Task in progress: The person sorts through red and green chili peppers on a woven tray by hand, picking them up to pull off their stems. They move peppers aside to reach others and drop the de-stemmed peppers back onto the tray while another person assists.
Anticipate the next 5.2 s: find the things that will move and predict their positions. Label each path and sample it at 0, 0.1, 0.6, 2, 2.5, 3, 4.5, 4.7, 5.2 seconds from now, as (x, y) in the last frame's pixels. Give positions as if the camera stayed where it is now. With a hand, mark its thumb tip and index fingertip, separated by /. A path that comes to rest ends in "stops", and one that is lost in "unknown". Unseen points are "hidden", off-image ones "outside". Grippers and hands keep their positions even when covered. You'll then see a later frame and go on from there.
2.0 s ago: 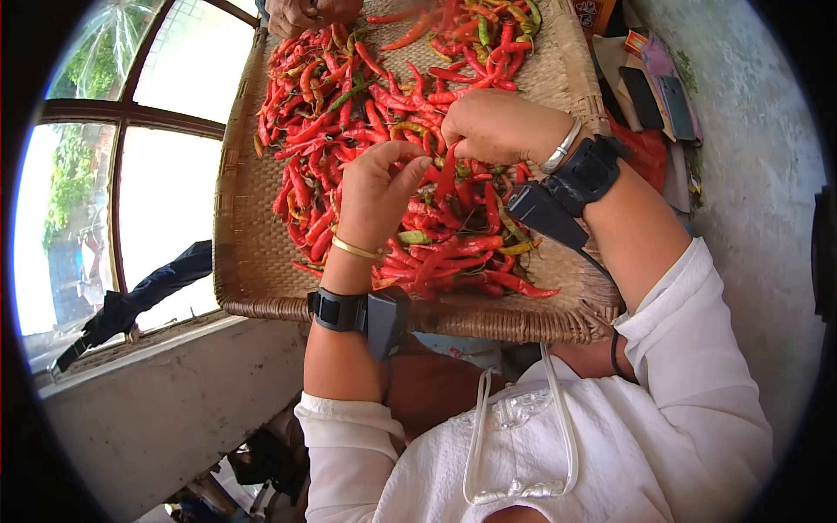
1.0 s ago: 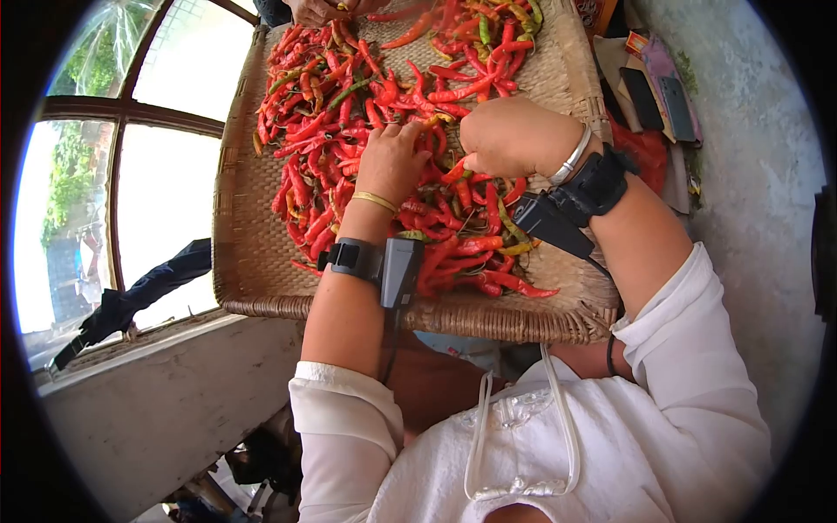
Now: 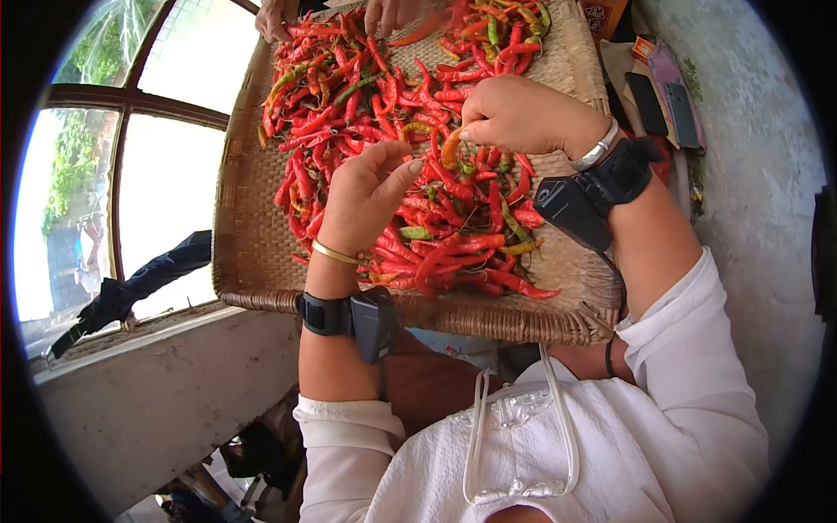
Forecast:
curved orange chili pepper: (450, 148) (428, 94) (430, 55) hidden hidden hidden hidden hidden hidden
small green chili pepper: hidden hidden hidden (440, 153) (373, 43) hidden hidden hidden hidden
plump red chili pepper: hidden hidden hidden (462, 185) (450, 164) (413, 118) hidden hidden hidden
left hand: (416, 163)/(411, 151) (415, 175)/(407, 155) (433, 186)/(437, 181) (446, 164)/(447, 145) (334, 82)/(342, 70) (414, 131)/(426, 140) (397, 99)/(390, 87) (427, 188)/(430, 166) (425, 213)/(437, 196)
right hand: (458, 130)/(466, 126) (449, 85)/(455, 80) (464, 170)/(473, 156) (448, 137)/(448, 142) (454, 116)/(462, 128) (460, 90)/(467, 94) (466, 85)/(460, 86) (456, 123)/(450, 121) (456, 202)/(448, 194)

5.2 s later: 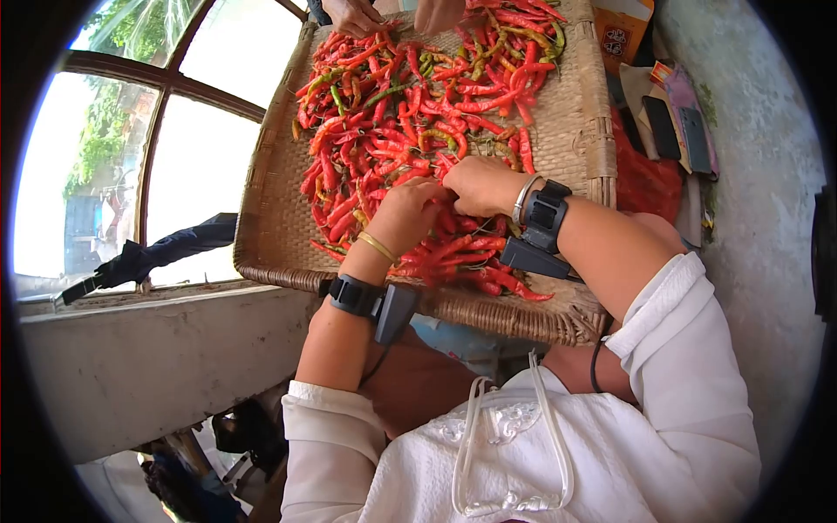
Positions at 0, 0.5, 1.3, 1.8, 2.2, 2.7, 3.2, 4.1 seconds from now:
left hand: (435, 211)/(447, 196) (429, 213)/(439, 203) (428, 154)/(428, 152) (436, 184)/(439, 166) (439, 181)/(443, 157) (437, 158)/(434, 140) (433, 182)/(438, 164) (414, 175)/(416, 162)
right hand: (464, 203)/(459, 196) (480, 173)/(466, 169) (414, 133)/(419, 137) (462, 146)/(460, 140) (462, 175)/(467, 168) (445, 77)/(442, 81) (485, 184)/(490, 172) (455, 110)/(455, 92)

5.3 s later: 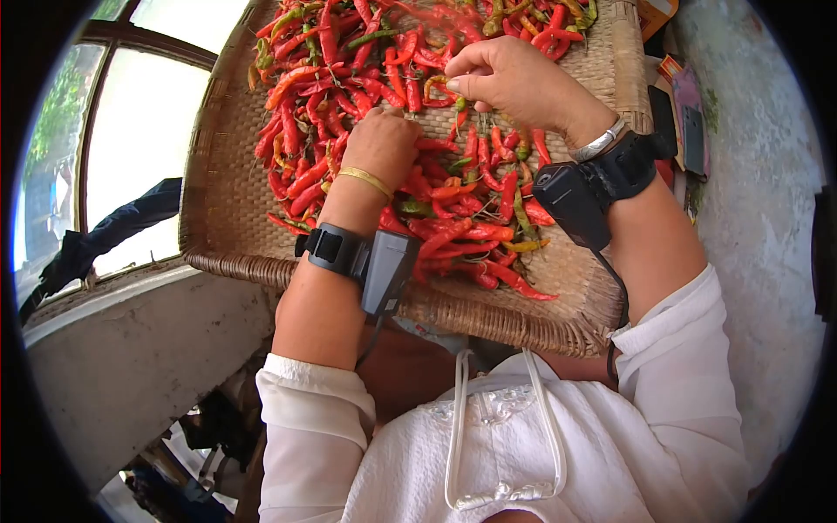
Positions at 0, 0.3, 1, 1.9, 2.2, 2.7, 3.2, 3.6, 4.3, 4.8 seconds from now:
orange-red chili pepper: hidden hidden hidden hidden hidden hidden (457, 148) (451, 129) hidden hidden
left hand: (409, 145)/(409, 139) (423, 119)/(420, 105) (448, 184)/(451, 161) (428, 171)/(427, 151) (463, 243)/(460, 186) (447, 206)/(441, 184) (425, 147)/(411, 129) (456, 115)/(442, 96) (432, 170)/(430, 148) (412, 97)/(412, 76)
right hand: (452, 84)/(454, 76) (444, 95)/(442, 78) (489, 12)/outside (477, 49)/(475, 47) (474, 195)/(475, 182) (492, 178)/(493, 158) (489, 136)/(496, 126) (474, 95)/(484, 94) (460, 51)/(450, 46) (437, 116)/(445, 106)

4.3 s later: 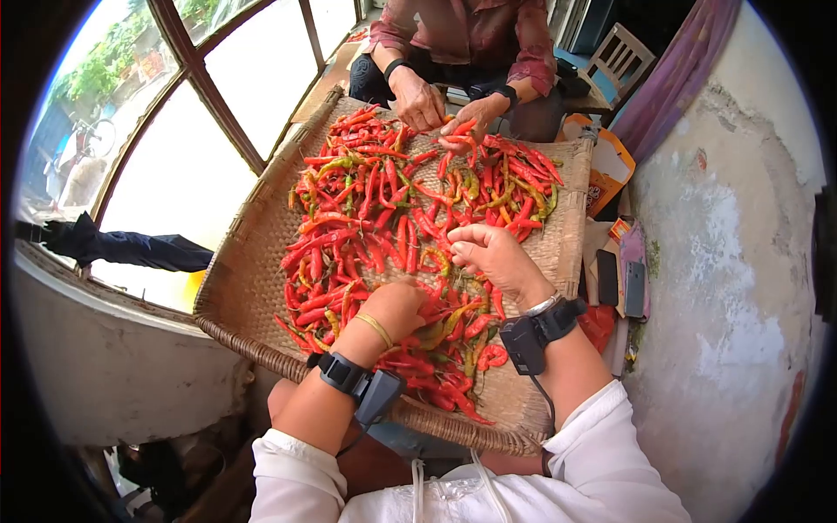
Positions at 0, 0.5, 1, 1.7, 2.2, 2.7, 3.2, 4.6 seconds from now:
left hand: (420, 317)/(421, 301) (421, 267)/(423, 251) (435, 324)/(423, 302) (441, 292)/(436, 275) (433, 319)/(421, 305) (450, 308)/(441, 297) (425, 332)/(422, 319) (405, 331)/(408, 320)
right hand: (457, 243)/(451, 234) (434, 284)/(440, 276) (450, 268)/(453, 241) (444, 284)/(444, 282) (448, 280)/(453, 271) (447, 271)/(453, 272) (460, 294)/(454, 280) (437, 267)/(439, 255)

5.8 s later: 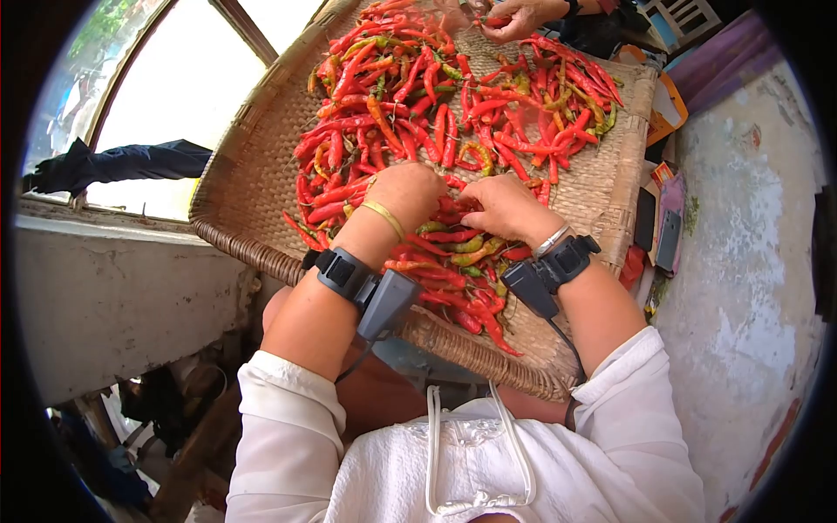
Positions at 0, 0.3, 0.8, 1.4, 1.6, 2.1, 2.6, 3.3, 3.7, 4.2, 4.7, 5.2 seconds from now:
green chili pepper: hidden hidden hidden hidden hidden hidden hidden (439, 202) (470, 128) (455, 149) stops
yellow-green chili pepper: (477, 252) (477, 252) (477, 252) (477, 252) (477, 252) (477, 252) (477, 252) (477, 252) (477, 252) (477, 252) (474, 257) (486, 181)
left hand: (428, 205)/(426, 196) (447, 161)/(441, 145) (439, 202)/(441, 182) (448, 215)/(450, 203) (449, 196)/(453, 187) (457, 169)/(453, 152) (435, 212)/(446, 199) (445, 171)/(436, 169) (457, 114)/(451, 96) (469, 221)/(458, 206) (428, 155)/(426, 141) (430, 155)/(429, 138)
right hand: (463, 220)/(465, 205) (472, 183)/(481, 193) (474, 201)/(480, 193) (488, 151)/(486, 147) (470, 175)/(469, 169) (517, 116)/(517, 110) (482, 206)/(486, 196) (513, 199)/(519, 188) (501, 205)/(513, 194) (499, 219)/(510, 205) (496, 251)/(496, 239) (515, 162)/(507, 156)

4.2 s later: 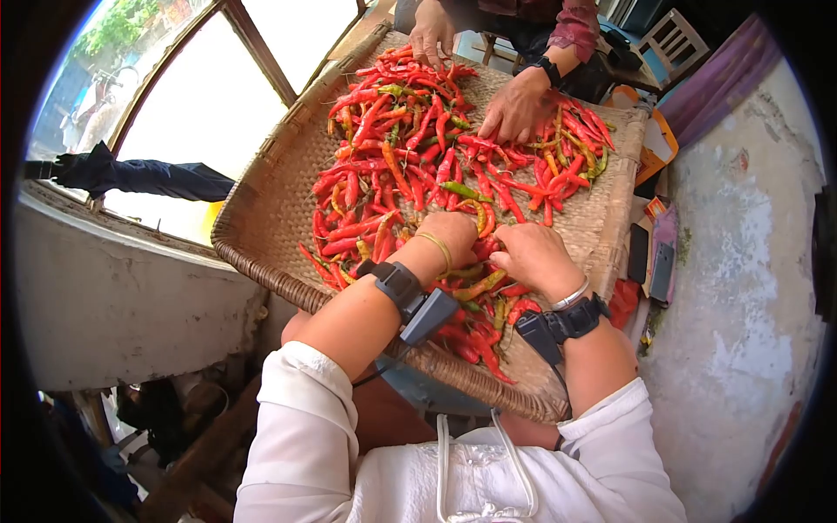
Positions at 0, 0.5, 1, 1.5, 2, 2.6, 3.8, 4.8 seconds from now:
yellow-green chili pepper: (479, 285) (475, 290) (485, 222) hidden hidden hidden hidden hidden
left hand: (470, 259)/(460, 245) (434, 198)/(433, 185) (436, 197)/(435, 182) (448, 204)/(444, 192) (482, 216)/(480, 211) (460, 218)/(476, 195) (483, 215)/(478, 202) (480, 207)/(480, 202)
right hand: (497, 256)/(507, 243) (495, 286)/(494, 275) (511, 205)/(504, 200) (501, 199)/(492, 193) (483, 219)/(484, 202) (487, 258)/(485, 240) (482, 206)/(473, 201) (495, 198)/(497, 209)

